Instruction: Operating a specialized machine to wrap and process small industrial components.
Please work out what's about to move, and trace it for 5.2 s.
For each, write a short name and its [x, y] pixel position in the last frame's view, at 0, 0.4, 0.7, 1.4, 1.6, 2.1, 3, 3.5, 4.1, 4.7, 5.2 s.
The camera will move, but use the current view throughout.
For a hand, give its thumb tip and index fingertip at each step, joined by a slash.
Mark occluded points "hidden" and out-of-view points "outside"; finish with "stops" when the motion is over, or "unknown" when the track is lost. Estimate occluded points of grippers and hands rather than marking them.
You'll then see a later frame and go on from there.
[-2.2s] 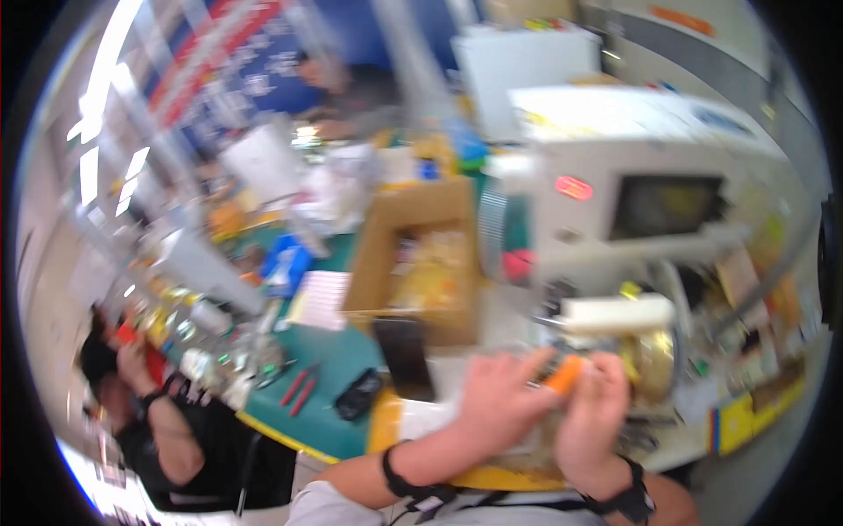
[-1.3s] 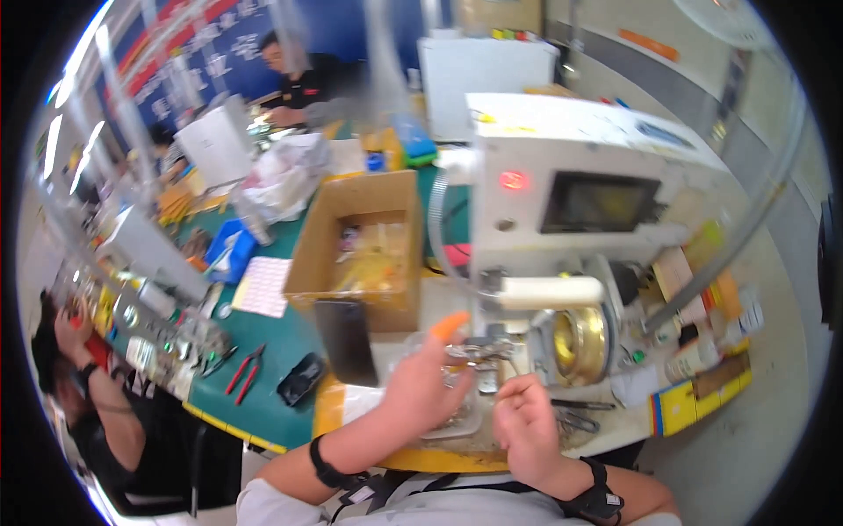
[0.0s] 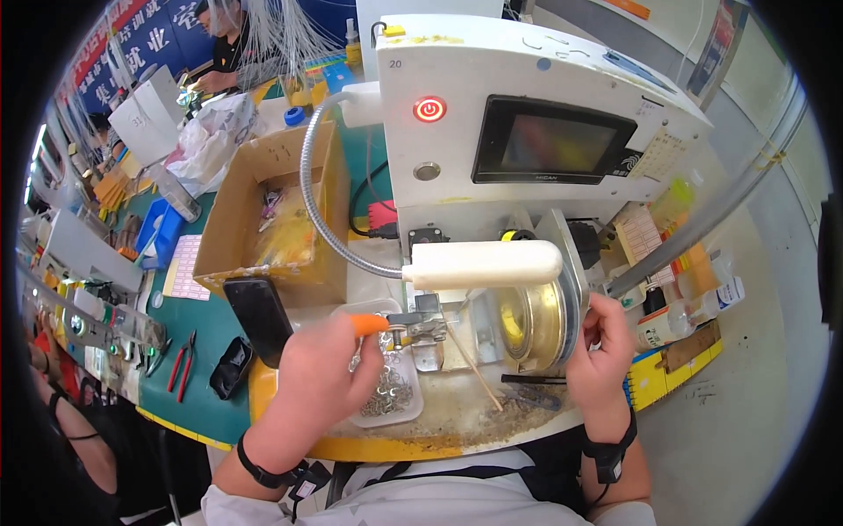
left hand: [365, 337]/[374, 328] [379, 352]/[385, 341] [360, 340]/[360, 308] [415, 341]/[421, 306] [412, 343]/[418, 313] [386, 351]/[417, 321] [399, 349]/[385, 282] [418, 327]/[427, 301] [436, 386]/[441, 374] [421, 305]/[432, 282] [443, 313]/[445, 291]
right hand: [573, 317]/[581, 298] [579, 311]/[583, 297] [549, 410]/[557, 409] [453, 325]/[451, 315] [446, 326]/[444, 318] [440, 322]/[437, 322] [513, 408]/[520, 409] [516, 397]/[521, 396] [468, 359]/[449, 350] [455, 335]/[452, 342] [439, 304]/[438, 292]

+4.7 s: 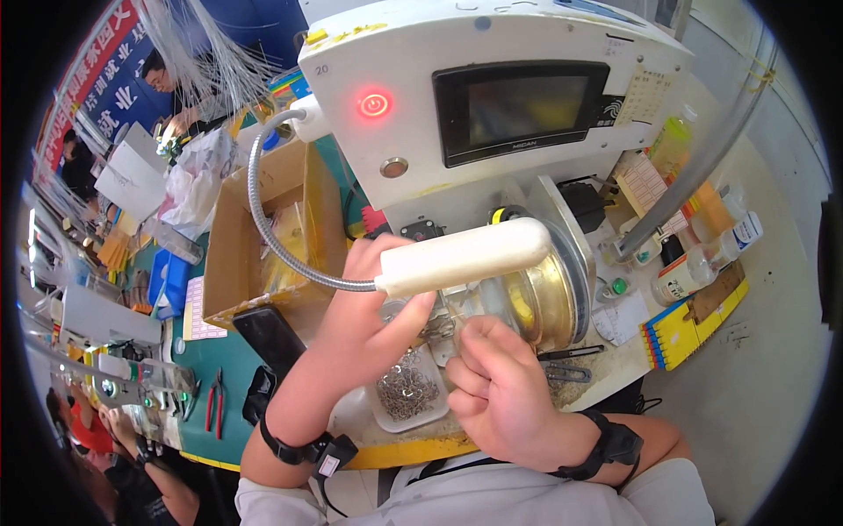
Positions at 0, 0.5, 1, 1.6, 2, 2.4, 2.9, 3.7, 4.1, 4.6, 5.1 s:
long wooden cotton swab: [492, 349] [492, 349] [492, 349] [492, 349] [503, 358] [541, 363] [535, 368] [535, 380] [520, 373] [502, 365] [483, 357]
left hand: [429, 302]/[435, 276] [453, 305]/[452, 282] [461, 368]/[449, 358] [447, 390]/[457, 379] [451, 381]/[462, 370] [450, 380]/[462, 369] [451, 380]/[461, 369] [451, 380]/[461, 371] [451, 382]/[458, 375] [448, 383]/[457, 376] [452, 392]/[466, 384]
right hand: [469, 326]/[467, 333] [448, 296]/[446, 283] [471, 333]/[463, 345] [504, 403]/[514, 377] [505, 384]/[511, 358] [598, 407]/[593, 396] [580, 413]/[579, 405] [566, 421]/[569, 419] [508, 383]/[493, 365] [512, 315]/[497, 301] [507, 306]/[493, 301]

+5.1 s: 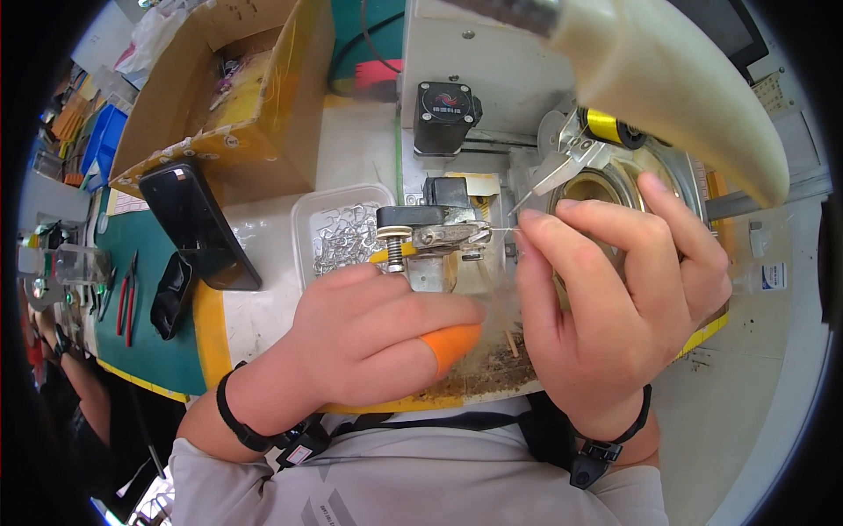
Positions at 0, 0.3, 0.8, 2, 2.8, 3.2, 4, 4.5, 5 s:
left hand: [425, 336]/[455, 335] [429, 327]/[458, 326] [422, 325]/[439, 321] [425, 317]/[439, 312] [344, 229]/[348, 215] [339, 244]/[341, 204] [391, 311]/[407, 300] [385, 304]/[395, 295] [385, 304]/[398, 292]
right hand: [546, 239]/[543, 227] [549, 241]/[544, 226] [612, 357]/[633, 331] [598, 299]/[637, 258] [592, 301]/[622, 264] [539, 339]/[555, 318] [529, 341]/[550, 326] [526, 342]/[550, 325] [527, 348]/[548, 334]

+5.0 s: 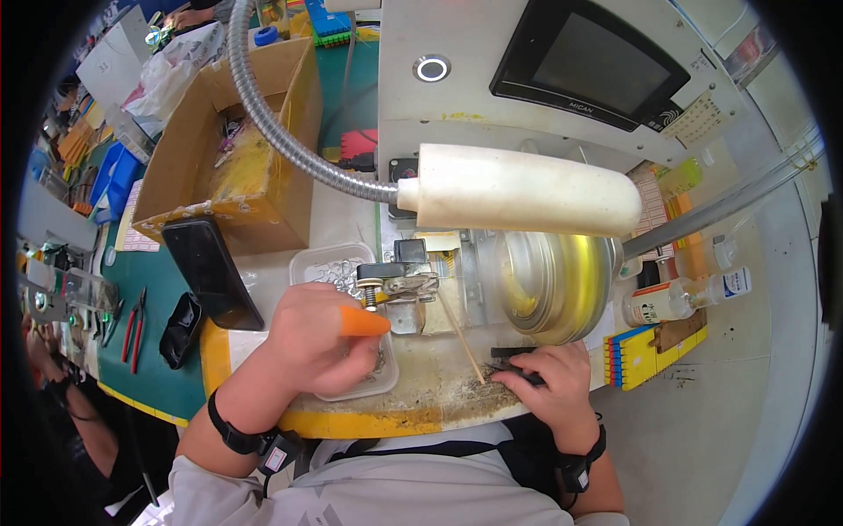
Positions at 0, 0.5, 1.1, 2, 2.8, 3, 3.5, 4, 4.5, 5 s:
gray thread snips: [526, 375] [518, 372] [505, 356] [470, 313] [469, 332] [479, 386] [541, 351] [530, 348] [537, 353] [537, 353]
small metal fishhook: hidden hidden hidden [451, 278] [448, 290] [358, 217] [233, 114] hidden hidden hidden
left hand: [369, 341]/[378, 329] [361, 350]/[382, 345] [376, 280]/[393, 268] [450, 283]/[431, 303] [445, 281]/[460, 283] [436, 240]/[457, 220] [222, 115]/[226, 105] [219, 142]/[221, 86] [405, 305]/[425, 241] [418, 302]/[429, 254]
right hand: [500, 379]/[518, 366] [514, 377]/[522, 368] [517, 374]/[524, 357] [454, 315]/[478, 312] [457, 321]/[472, 318] [447, 375]/[477, 364] [521, 343]/[538, 338] [514, 342]/[529, 328] [424, 442]/[422, 419] [478, 271]/[461, 277]

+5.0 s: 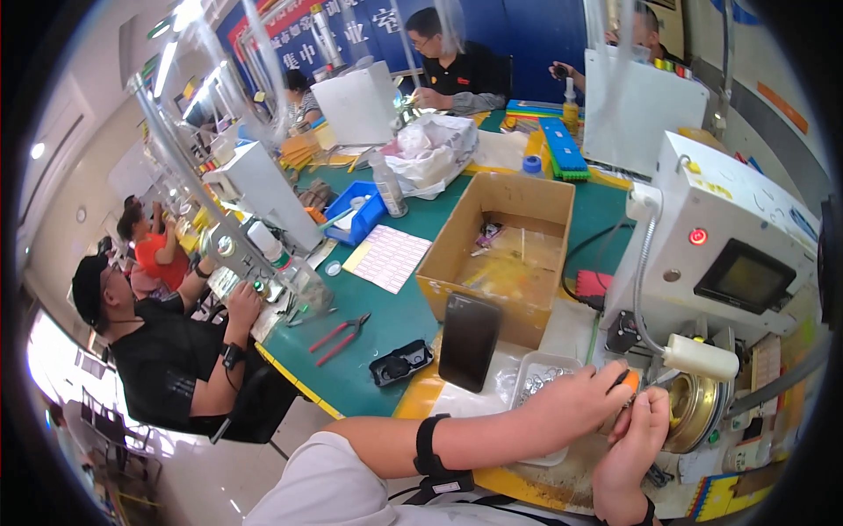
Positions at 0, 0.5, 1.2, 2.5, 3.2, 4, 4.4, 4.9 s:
small needle-tip glue bottle: hidden hidden hidden [706, 487] [674, 488] [671, 480] [671, 481] [681, 492]
left hand: [598, 409]/[619, 378] [629, 428]/[634, 408] [596, 438]/[609, 433] [600, 461]/[610, 453] [611, 461]/[602, 458] [609, 464]/[603, 459] [608, 464]/[601, 461] [604, 464]/[599, 465]
right hand: [647, 397]/[635, 398] [652, 420]/[640, 413] [628, 483]/[638, 478] [699, 514]/[726, 478] [654, 519]/[700, 482] [656, 503]/[697, 476] [655, 504]/[696, 475] [661, 523]/[707, 489]

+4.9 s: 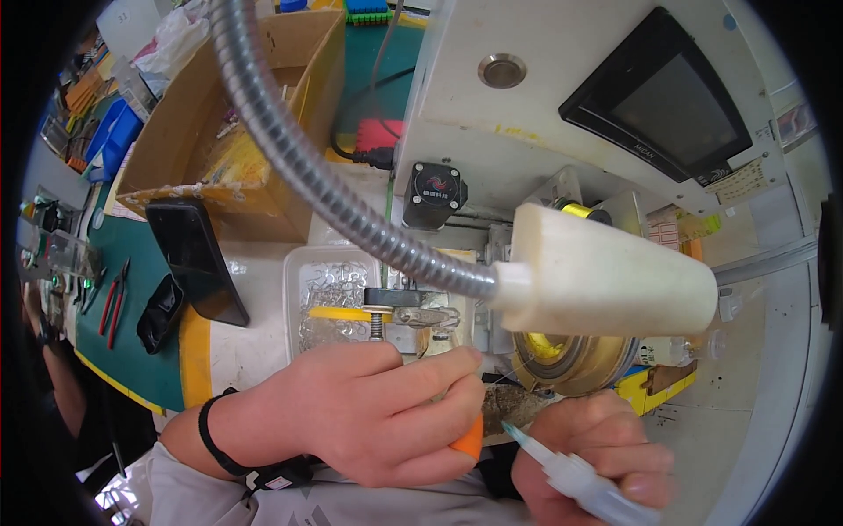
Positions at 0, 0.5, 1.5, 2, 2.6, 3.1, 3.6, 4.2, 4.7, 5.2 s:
black craft knife: [526, 384] [526, 384] [526, 384] [517, 389] [507, 394] [596, 471] [601, 409] [590, 417] [576, 434] [654, 479]
small needle-tip glue bottle: [590, 489] [764, 376] hidden hidden hidden hidden hidden hidden hidden hidden
left hand: [444, 424]/[433, 435] [414, 417]/[432, 391] [410, 394]/[415, 398] [421, 401]/[418, 410] [433, 408]/[418, 418] [429, 408]/[422, 426] [425, 415]/[416, 426] [426, 418]/[420, 426] [424, 420]/[424, 422] [422, 397]/[436, 403]
right hand: outside/[635, 488] [778, 387]/[771, 373] [706, 359]/[723, 356] [534, 379]/[544, 366] [503, 400]/[512, 384] [602, 451]/[577, 445] [535, 421]/[562, 379] [508, 425]/[546, 385] [486, 438]/[529, 402] [606, 504]/[613, 455]

